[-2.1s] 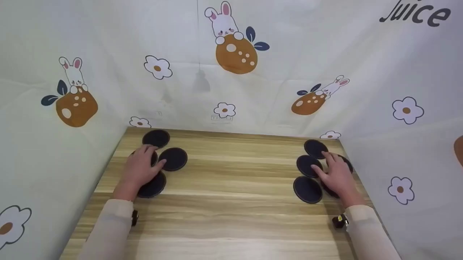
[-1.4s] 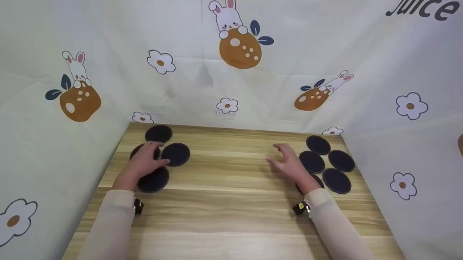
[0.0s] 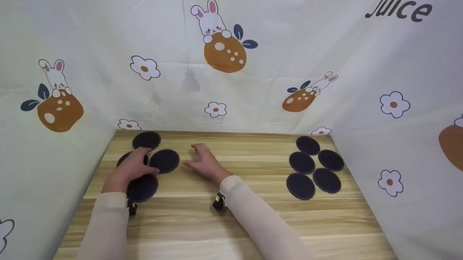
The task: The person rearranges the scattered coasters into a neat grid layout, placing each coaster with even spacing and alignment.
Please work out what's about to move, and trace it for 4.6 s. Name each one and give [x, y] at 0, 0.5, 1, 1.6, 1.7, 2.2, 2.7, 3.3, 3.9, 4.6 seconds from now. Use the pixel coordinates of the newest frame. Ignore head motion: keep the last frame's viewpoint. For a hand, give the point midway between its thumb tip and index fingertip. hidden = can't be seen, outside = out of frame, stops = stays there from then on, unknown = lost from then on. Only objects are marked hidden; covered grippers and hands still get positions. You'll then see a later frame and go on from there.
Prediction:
round black coaster: [164, 161] [164, 161] [163, 160] [163, 161] [163, 161] [164, 159] [170, 155] [181, 147] [194, 141] [208, 134]
left hand: [152, 162] [154, 162] [154, 164] [158, 165] [158, 165] [159, 164] [162, 158] [172, 151] [187, 145] [200, 138]
right hand: [185, 156] [171, 159] [164, 163] [163, 164] [163, 165] [164, 164] [171, 157] [181, 150] [195, 144] [209, 137]

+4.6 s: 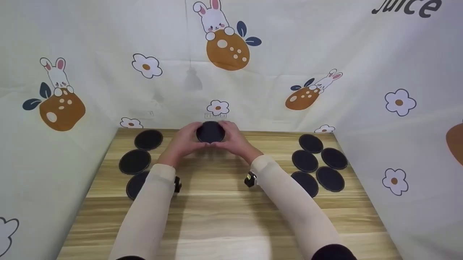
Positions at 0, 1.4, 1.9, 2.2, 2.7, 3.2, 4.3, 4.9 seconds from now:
round black coaster: [211, 132] [220, 128] [219, 134] [220, 137] [220, 139] stops
left hand: [203, 136] [212, 131] [212, 137] [213, 140] [214, 142] [215, 144] [215, 145] [228, 147]
right hand: [211, 135] [221, 131] [221, 137] [221, 139] [219, 143] [218, 145] [221, 144] [237, 148]

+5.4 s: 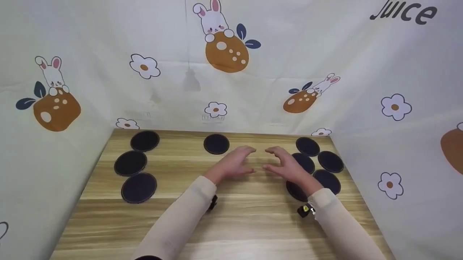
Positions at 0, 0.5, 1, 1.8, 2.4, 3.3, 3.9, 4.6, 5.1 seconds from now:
round black coaster: [299, 189] [299, 189] [299, 189] [302, 188] [302, 188] [301, 186] [295, 181] [273, 167] [260, 155]
left hand: [252, 162] [279, 173] [293, 181] [295, 189] [296, 189] [295, 188] [288, 183] [267, 168] [254, 158]
right hand: [261, 161] [287, 170] [303, 182] [302, 191] [299, 190] [299, 189] [294, 183] [273, 170] [260, 159]

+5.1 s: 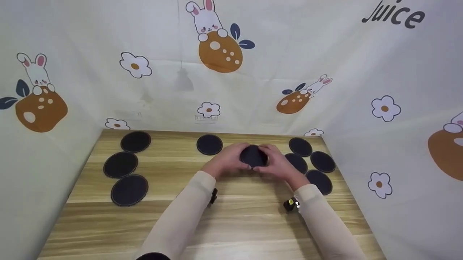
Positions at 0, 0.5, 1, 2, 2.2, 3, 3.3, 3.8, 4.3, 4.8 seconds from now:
round black coaster: [253, 156] [245, 149] [238, 141] [236, 137] [236, 139] [235, 143] stops
left hand: [248, 158] [239, 150] [232, 144] [231, 140] [230, 142] [230, 148] stops
right hand: [253, 160] [244, 152] [237, 145] [235, 140] [235, 143] [235, 147] stops

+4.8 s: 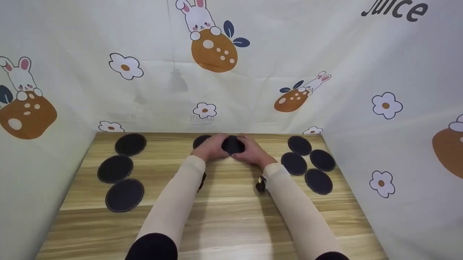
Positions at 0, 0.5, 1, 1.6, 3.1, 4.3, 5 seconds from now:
left hand: [228, 150] [228, 149] [218, 150] [202, 158] [200, 168] stops
right hand: [232, 149] [231, 148] [236, 153] [250, 161] [262, 166] [287, 164] [288, 164]

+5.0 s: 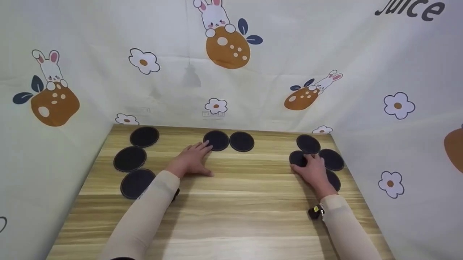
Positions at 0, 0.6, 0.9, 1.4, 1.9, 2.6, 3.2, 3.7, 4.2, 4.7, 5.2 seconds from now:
round black coaster: [301, 161] [300, 160] [298, 158] [291, 154] [283, 147] [274, 142] [269, 139] [268, 138] [266, 139] stops
right hand: [296, 162] [295, 162] [293, 159] [287, 156] [279, 150] [269, 144] [264, 141] [262, 141] [261, 142] stops

